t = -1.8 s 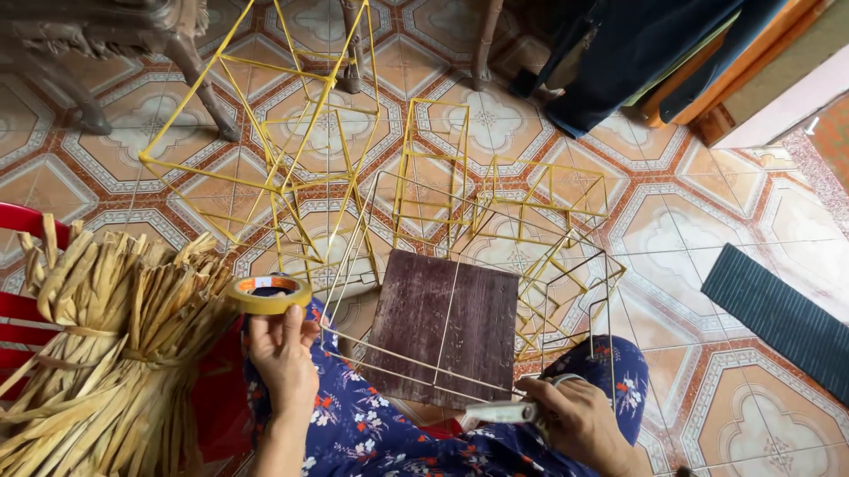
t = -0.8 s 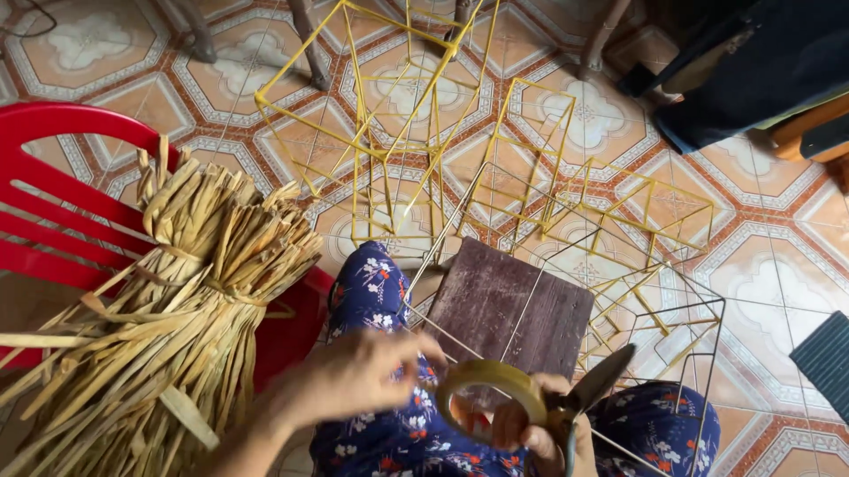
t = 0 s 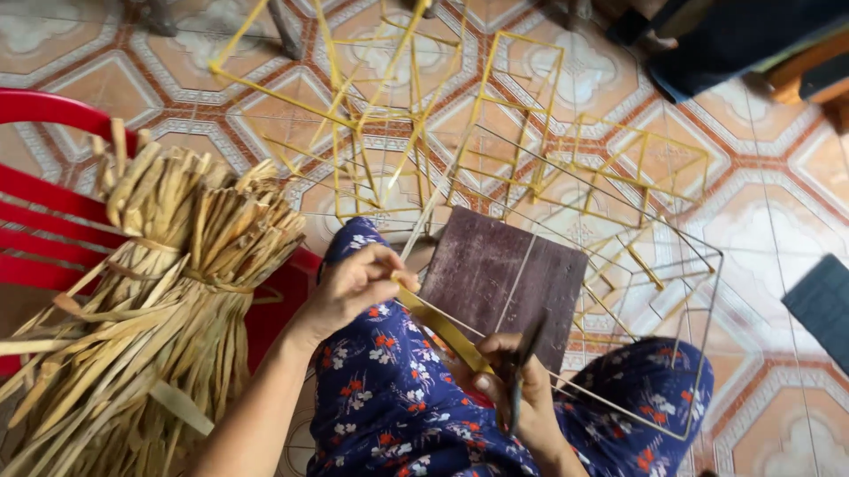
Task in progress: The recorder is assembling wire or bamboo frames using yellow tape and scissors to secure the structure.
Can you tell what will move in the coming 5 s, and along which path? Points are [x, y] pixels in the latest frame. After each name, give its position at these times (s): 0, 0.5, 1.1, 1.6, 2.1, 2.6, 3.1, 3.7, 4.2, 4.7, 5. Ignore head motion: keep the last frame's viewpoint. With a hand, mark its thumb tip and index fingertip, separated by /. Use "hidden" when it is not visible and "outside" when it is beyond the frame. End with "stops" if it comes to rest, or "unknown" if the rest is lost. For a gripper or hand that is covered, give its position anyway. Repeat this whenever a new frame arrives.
roll of yellow tape: [472, 360] outside [685, 433] [678, 436] [687, 425] [706, 411] [632, 460] outside outside [686, 413] [639, 404]
metal scissors: [520, 368] outside [705, 435] [702, 432] [701, 429] [740, 458] outside outside outside [742, 434] [715, 429]
box-shaped metal wire frame: [557, 281] [547, 281] [553, 272] [553, 272] [544, 270] [550, 276] [554, 347] [538, 379] [556, 364] [544, 350] [549, 351]
left hand: [400, 292]/[405, 277] [391, 281]/[390, 270] [392, 272]/[386, 248] [525, 381]/[524, 363] [609, 415]/[613, 399] [677, 452]/[670, 443] outside/[580, 476] [424, 476]/[433, 450] [434, 441]/[431, 436] [436, 427]/[435, 412] [533, 438]/[538, 424]
right hand: [477, 379]/[485, 348] outside [679, 439]/[715, 426] [679, 442]/[716, 428] [674, 440]/[713, 427] [694, 445]/[740, 427] outside/[645, 473] outside outside [695, 437]/[725, 410] [668, 428]/[688, 407]

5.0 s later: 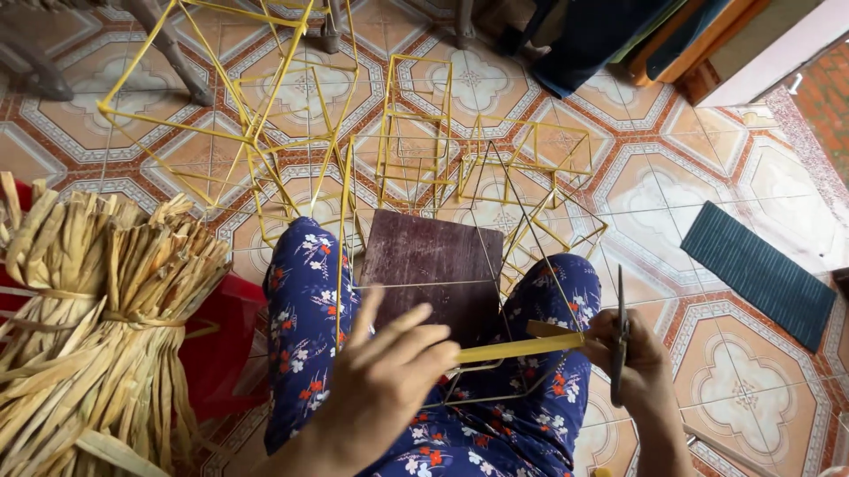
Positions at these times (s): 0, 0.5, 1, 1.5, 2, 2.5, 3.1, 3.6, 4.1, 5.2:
roll of yellow tape: [560, 334] [582, 343] [433, 335] [413, 314] [341, 321] [671, 298] [628, 265] [601, 262] [594, 274] [607, 290]
metal scissors: [620, 337] [620, 346] [497, 356] [459, 296] [378, 306] [720, 291] [651, 244] [648, 250] [646, 262] [651, 284]
box-shaped metal wire frame: [444, 278] [454, 283] [385, 314] [473, 316] [426, 317] [413, 280] [425, 280] [425, 275] [441, 261] [442, 249]
left hand: [455, 362]/[455, 349] [580, 364]/[569, 356] [459, 410]/[431, 423] [390, 326]/[385, 306] [292, 319]/[292, 304] [285, 295]/[284, 295] [279, 286]/[284, 285] [313, 286]/[316, 276] [465, 260]/[470, 249] [584, 277]/[576, 283]
right hand: [585, 347]/[597, 325] [588, 356]/[599, 331] [458, 397]/[473, 341] [419, 331]/[439, 281] [359, 342]/[370, 308] [683, 311]/[688, 279] [621, 268]/[654, 252] [618, 265]/[625, 249] [616, 273]/[623, 262] [623, 296]/[627, 282]

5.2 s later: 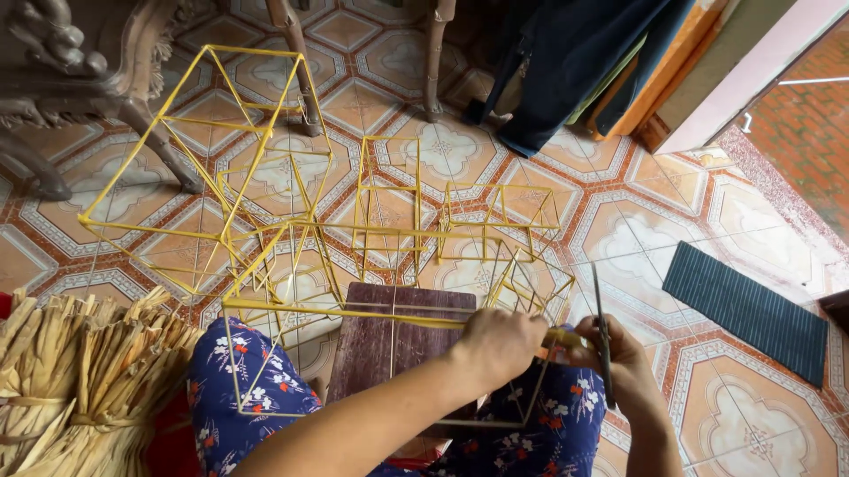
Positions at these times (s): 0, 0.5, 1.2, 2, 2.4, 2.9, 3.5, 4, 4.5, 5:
roll of yellow tape: [564, 344] [563, 379] outside [573, 381] [552, 367] [499, 374] [485, 373] [393, 382] [394, 360] [595, 381]
metal scissors: [604, 335] [626, 358] outside [628, 382] [591, 352] [573, 382] [563, 419] [412, 362] [422, 316] [609, 347]
box-shaped metal wire frame: [391, 318] [356, 356] [386, 401] [386, 398] [385, 386] [386, 384] [380, 384] [412, 358] [395, 334] [414, 310]
left hand: [533, 335]/[527, 341] [544, 442]/[532, 386] outside outside outside [385, 466]/[383, 440] [510, 420]/[488, 428] [353, 372]/[365, 410] [353, 365]/[361, 361] [365, 381]/[358, 370]
right hand: [578, 349]/[582, 335] [580, 391]/[584, 347] outside/[522, 474] [601, 406]/[611, 373] [559, 375]/[569, 351] [535, 392]/[541, 373] [523, 400]/[540, 391] [403, 388]/[409, 342] [412, 362]/[417, 309] [581, 387]/[600, 339]

